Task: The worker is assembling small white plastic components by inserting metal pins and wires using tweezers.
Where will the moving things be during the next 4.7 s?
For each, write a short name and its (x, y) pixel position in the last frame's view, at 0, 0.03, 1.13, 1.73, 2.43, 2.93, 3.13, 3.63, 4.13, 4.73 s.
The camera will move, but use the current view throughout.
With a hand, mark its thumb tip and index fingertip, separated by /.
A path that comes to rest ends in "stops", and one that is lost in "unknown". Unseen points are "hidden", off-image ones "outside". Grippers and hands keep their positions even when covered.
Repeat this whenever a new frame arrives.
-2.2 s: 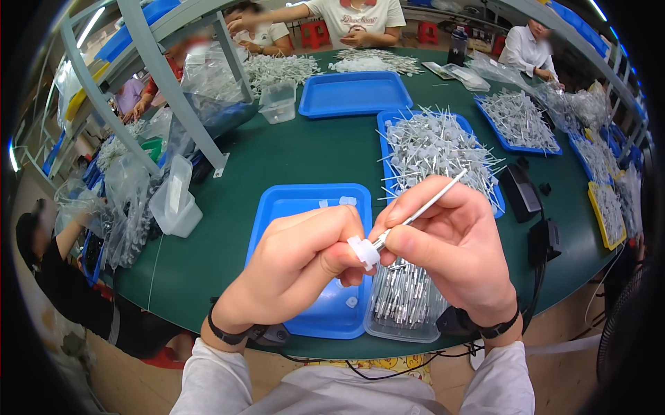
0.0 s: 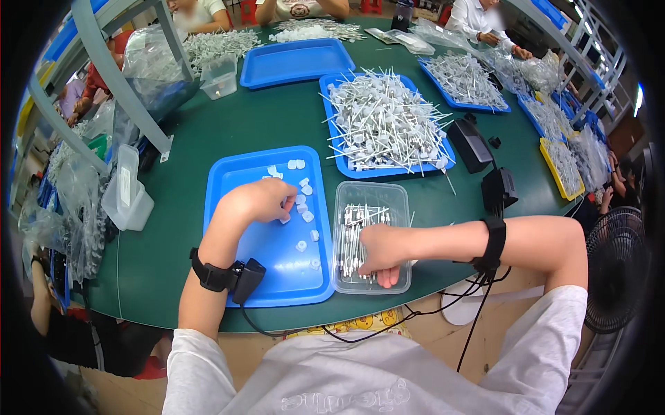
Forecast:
white plastic cap: hidden hidden (321, 187) (324, 158) (333, 186) (312, 164) (327, 178) (333, 197) (335, 196) (328, 198)
white wire with metal pin: hidden hidden (375, 161) (388, 138) (431, 170) (433, 172) (437, 185) (439, 212) (433, 220) (424, 224)
white wire with metal pin: hidden hidden (374, 169) (400, 128) (454, 162) (455, 166) (461, 179) (469, 206) (463, 218) (453, 221)
left hand: (284, 219)/(281, 211) (283, 220)/(281, 211) (320, 183)/(313, 176) (313, 163)/(321, 141) (330, 191)/(327, 154) (304, 176)/(334, 148) (307, 177)/(344, 150) (323, 167)/(346, 188) (320, 166)/(347, 194) (317, 172)/(347, 195)
right hand: (366, 275)/(383, 273) (366, 275)/(382, 272) (372, 219)/(354, 212) (374, 161)/(356, 148) (384, 204)/(393, 176) (382, 203)/(391, 177) (376, 205)/(387, 184) (382, 219)/(373, 202) (375, 222)/(355, 201) (371, 225)/(355, 200)

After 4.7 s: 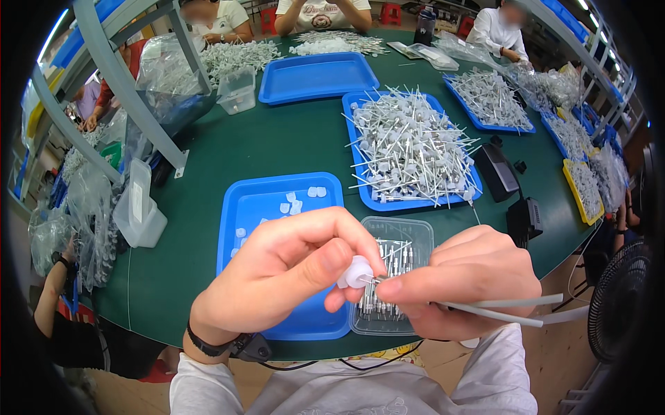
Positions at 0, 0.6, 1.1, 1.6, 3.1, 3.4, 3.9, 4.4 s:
white plastic cap: (355, 273) (357, 258) (363, 251) (374, 279) (386, 265) (387, 248) hidden hidden
white wire with metal pin: (457, 305) (444, 294) (455, 246) (461, 262) (398, 206) (403, 190) hidden hidden
white wire with metal pin: (488, 304) (473, 290) (481, 230) (484, 252) (411, 219) (417, 204) (450, 120) (459, 127)
left hand: (345, 249)/(377, 264) (341, 239)/(367, 251) (373, 286)/(367, 218) (392, 316)/(375, 245) (377, 283)/(388, 267) (370, 259)/(383, 244) (310, 210)/(307, 197) (300, 232)/(302, 220)
right hand: (399, 294)/(387, 282) (371, 289)/(366, 268) (395, 262)/(391, 235) (394, 290)/(390, 262) (407, 221)/(379, 248) (407, 206)/(382, 230) (439, 127)/(441, 114) (441, 135)/(437, 133)

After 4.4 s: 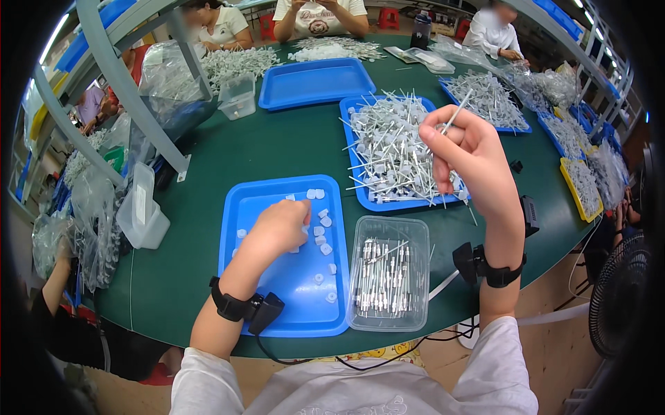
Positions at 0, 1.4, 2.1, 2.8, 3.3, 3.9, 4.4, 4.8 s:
white wire with metal pin: (447, 127) (463, 336) (456, 341) (446, 345) (455, 344) (503, 299) (461, 194) (433, 194)
white plastic cap: hidden (374, 281) (370, 277) (363, 284) (364, 299) (414, 300) (406, 242) (401, 240)
left hand: (299, 233)/(301, 221) (355, 298)/(354, 244) (358, 294)/(352, 254) (363, 302)/(342, 257) (361, 311)/(354, 277) (385, 316)/(383, 294) (361, 252)/(374, 225) (358, 254)/(369, 227)
right hand: (429, 134)/(426, 133) (396, 298)/(413, 278) (392, 299)/(414, 281) (387, 308)/(415, 287) (383, 317)/(410, 294) (395, 325)/(412, 291) (407, 227)/(403, 220) (404, 209)/(387, 222)

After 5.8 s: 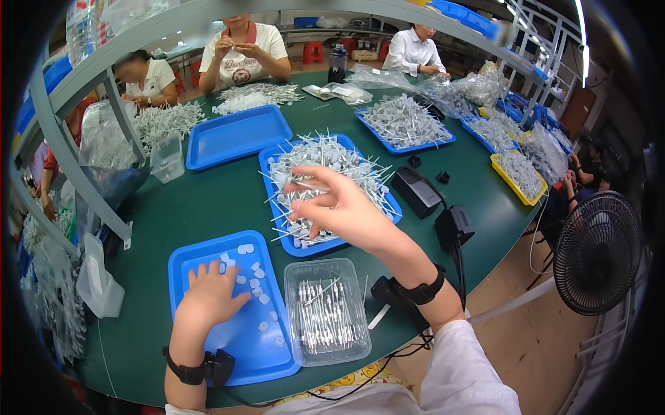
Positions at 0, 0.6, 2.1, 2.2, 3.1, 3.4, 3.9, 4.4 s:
white wire with metal pin: (259, 229) (229, 201) stops
white plastic cap: (239, 239) (215, 193) stops
pair of white wires with metal pins: hidden hidden hidden hidden (275, 253) (295, 242) (308, 263) (331, 307)
left hand: (244, 293)/(234, 267) (244, 292)/(242, 264) (246, 282)/(240, 260) (244, 281)/(238, 260) (241, 272)/(237, 261) (244, 284)/(240, 278) (262, 272)/(271, 255) (242, 275)/(259, 247)
right hand: (298, 212)/(296, 180) (315, 311)/(321, 298) (317, 331)/(333, 329) (317, 332)/(332, 330) (261, 264)/(261, 269) (278, 252)/(274, 245) (286, 280)/(300, 265) (290, 347)/(292, 301)

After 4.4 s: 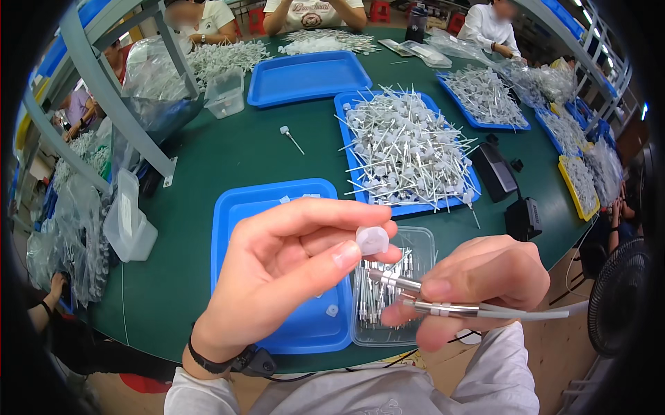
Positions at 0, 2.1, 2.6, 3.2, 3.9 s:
white plastic cap: (372, 241) (380, 293) (374, 293) (384, 297) (395, 325)
pair of white wires with metal pins: (473, 306) (449, 316) (444, 316) (443, 318) (445, 326)
left hand: (355, 250)/(371, 207) (382, 316)/(363, 278) (379, 316)/(368, 279) (385, 324)/(371, 285) (388, 330)/(368, 313)
right hand: (397, 350)/(427, 295) (393, 343)/(429, 312) (386, 338)/(424, 313) (389, 342)/(424, 314) (396, 347)/(425, 321)

